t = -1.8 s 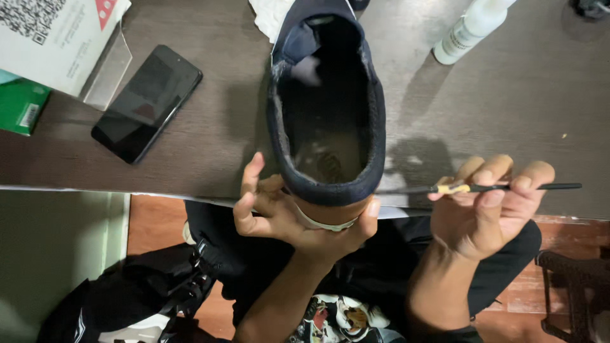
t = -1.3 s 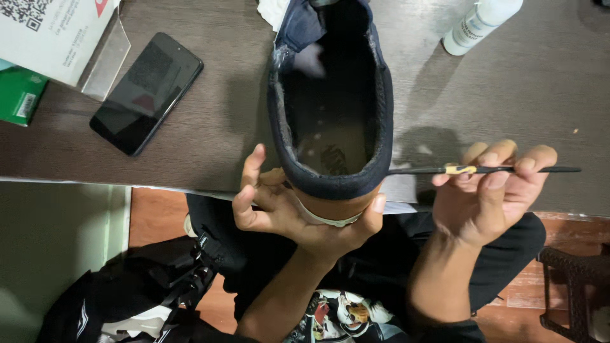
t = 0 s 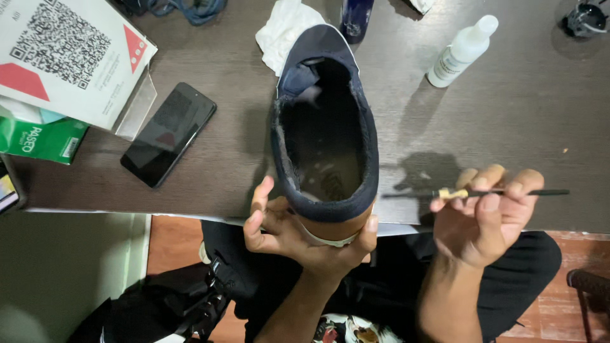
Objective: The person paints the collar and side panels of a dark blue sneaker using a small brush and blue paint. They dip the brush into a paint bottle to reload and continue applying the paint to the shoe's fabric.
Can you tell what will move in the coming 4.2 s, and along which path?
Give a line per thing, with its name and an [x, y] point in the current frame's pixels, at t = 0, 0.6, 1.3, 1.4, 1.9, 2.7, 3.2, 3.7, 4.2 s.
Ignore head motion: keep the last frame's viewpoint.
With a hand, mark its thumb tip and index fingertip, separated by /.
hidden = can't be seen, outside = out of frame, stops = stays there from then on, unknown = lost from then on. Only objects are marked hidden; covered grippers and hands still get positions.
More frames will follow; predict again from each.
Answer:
dark blue sneaker: [324, 129] [329, 131] [329, 130] [329, 129] [330, 121] [334, 118] [332, 118] [334, 118] [336, 115]
black paintbrush with yellow band: [475, 193] [483, 206] [477, 205] [481, 192] [500, 212] [487, 227] [486, 209] [488, 201] [547, 203]
left hand: [372, 221]/[270, 215] [373, 222]/[275, 217] [368, 222]/[280, 222] [364, 222]/[282, 223] [377, 209]/[289, 211] [377, 208]/[295, 206] [382, 210]/[296, 205] [382, 206]/[300, 206] [352, 214]/[271, 211]
right hand: [484, 198]/[505, 193] [492, 206]/[512, 203] [487, 201]/[508, 198] [490, 196]/[509, 191] [516, 215]/[533, 213] [493, 229]/[521, 229] [490, 210]/[513, 209] [500, 205]/[520, 205] [567, 212]/[584, 210]

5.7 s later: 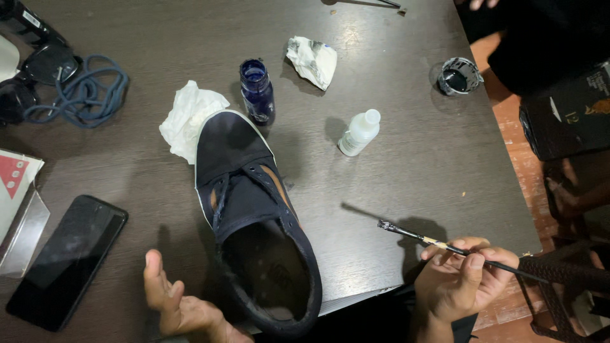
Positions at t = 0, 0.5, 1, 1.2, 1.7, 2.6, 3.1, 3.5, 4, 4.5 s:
black paintbrush with yellow band: [461, 252] [461, 252] [461, 254] [463, 254] [462, 253] [462, 249] [470, 240] [475, 251] [456, 242] [457, 245]
left hand: [180, 295]/[179, 291] [184, 292]/[181, 288] [253, 340]/[188, 287] [254, 339]/[190, 285] [254, 337]/[190, 287] [259, 335]/[190, 279] [129, 333]/[146, 277] [166, 307]/[139, 307] outside/[193, 281] [328, 314]/[238, 299]
right hand: [480, 257]/[485, 256] [479, 257]/[486, 257] [479, 256]/[486, 256] [480, 256]/[485, 256] [479, 256]/[485, 257] [476, 251]/[483, 252] [491, 245]/[496, 248] [484, 254]/[494, 262] [473, 245]/[477, 245] [474, 250]/[481, 250]

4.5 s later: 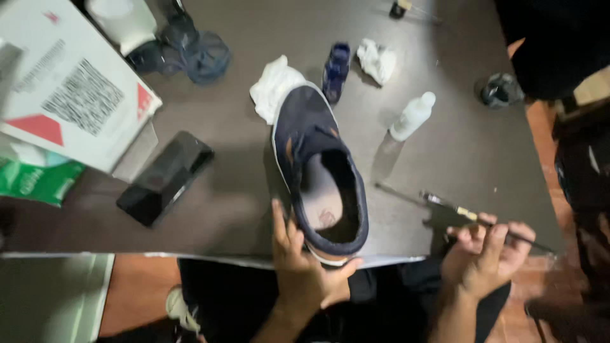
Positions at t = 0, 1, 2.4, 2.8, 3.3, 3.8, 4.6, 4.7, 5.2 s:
dark blue sneaker: [319, 171] [321, 163] [329, 163] [326, 164] [325, 163] [330, 164] stops
black paintbrush with yellow band: [486, 223] [497, 229] [472, 223] [461, 213] [451, 215] [455, 216] [465, 216] stops
left hand: [364, 264]/[300, 224] [362, 235]/[275, 243] [370, 234]/[279, 241] [366, 234]/[272, 240] [365, 234]/[273, 241] [371, 231]/[277, 236] [372, 234]/[287, 241] stops
right hand: [501, 226]/[508, 230] [515, 234]/[521, 235] [486, 227]/[498, 229] [475, 218]/[485, 220] [467, 219]/[477, 218] [472, 219]/[481, 221] [488, 222]/[486, 223] stops

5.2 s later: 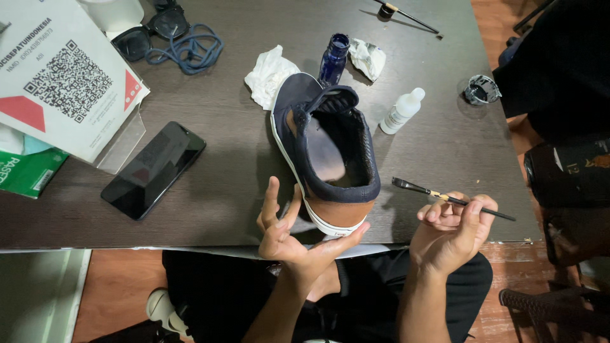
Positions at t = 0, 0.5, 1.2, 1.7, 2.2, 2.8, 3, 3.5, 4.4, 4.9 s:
black paintbrush with yellow band: [454, 200] [456, 202] [587, 72] [551, 94] [584, 105] [460, 246] [454, 242] [466, 237] [469, 241] [461, 237]
right hand: [477, 204]/[475, 204] [482, 207]/[478, 209] [584, 70]/[587, 71] [556, 88]/[563, 88] [595, 148]/[591, 157] [469, 248]/[485, 254] [462, 242]/[479, 251] [475, 244]/[499, 250] [479, 244]/[501, 251] [468, 240]/[490, 247]

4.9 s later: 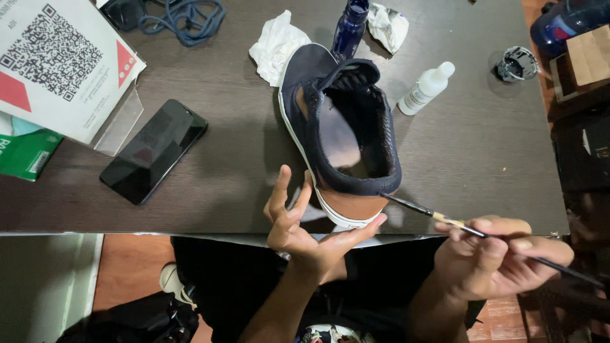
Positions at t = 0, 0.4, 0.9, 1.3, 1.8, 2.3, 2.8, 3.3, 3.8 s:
dark blue sneaker: [340, 133] [340, 135] [337, 136] [335, 137] [333, 135] [329, 137] [322, 135] [325, 138] [325, 141]
black paintbrush with yellow band: [488, 238] [487, 226] [473, 192] [456, 182] [444, 183] [456, 175] [440, 171] [465, 173] [485, 175]
left hand: [383, 212]/[296, 213] [381, 214]/[297, 214] [377, 215]/[293, 211] [370, 217]/[283, 213] [365, 220]/[281, 216] [359, 222]/[274, 216] [353, 223]/[262, 214] [352, 225]/[276, 217] [320, 243]/[252, 163]
right hand: [497, 242]/[522, 251] [538, 256]/[523, 237] [489, 196]/[499, 196] [474, 183]/[481, 186] [463, 178]/[469, 179] [473, 175]/[480, 178] [456, 173]/[465, 175] [483, 173]/[490, 177] [503, 176]/[509, 182]

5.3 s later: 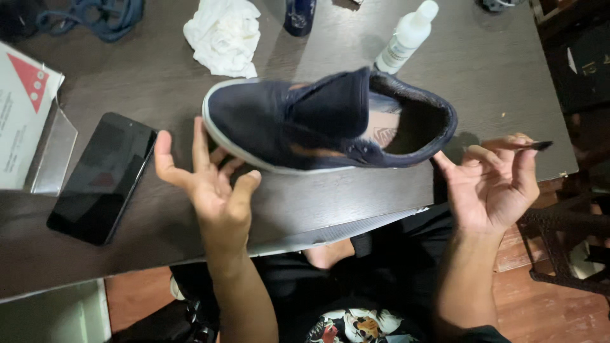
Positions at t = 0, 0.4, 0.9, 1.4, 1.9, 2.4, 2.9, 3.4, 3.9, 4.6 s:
dark blue sneaker: [329, 126] [342, 141] [354, 146] [367, 158] [372, 162] [368, 156] [370, 155] [368, 155] [366, 154] [364, 150]
black paintbrush with yellow band: [529, 147] [552, 132] [563, 143] [556, 165] [569, 167] [502, 238] [494, 210] [501, 216] [513, 199] [515, 194]
left hand: [251, 174]/[173, 135] [273, 202]/[210, 128] [289, 233]/[244, 138] [313, 250]/[256, 150] [306, 232]/[258, 161] [319, 239]/[262, 152] [320, 239]/[259, 152] [321, 236]/[259, 150] [321, 233]/[259, 149] [318, 230]/[257, 149]
right hand: [534, 150]/[530, 145] [552, 137]/[552, 138] [545, 142]/[553, 137] [544, 161]/[551, 157] [568, 175]/[576, 162] [545, 252]/[563, 249] [514, 213]/[540, 220] [525, 217]/[550, 221] [537, 204]/[560, 210] [542, 198]/[560, 203]

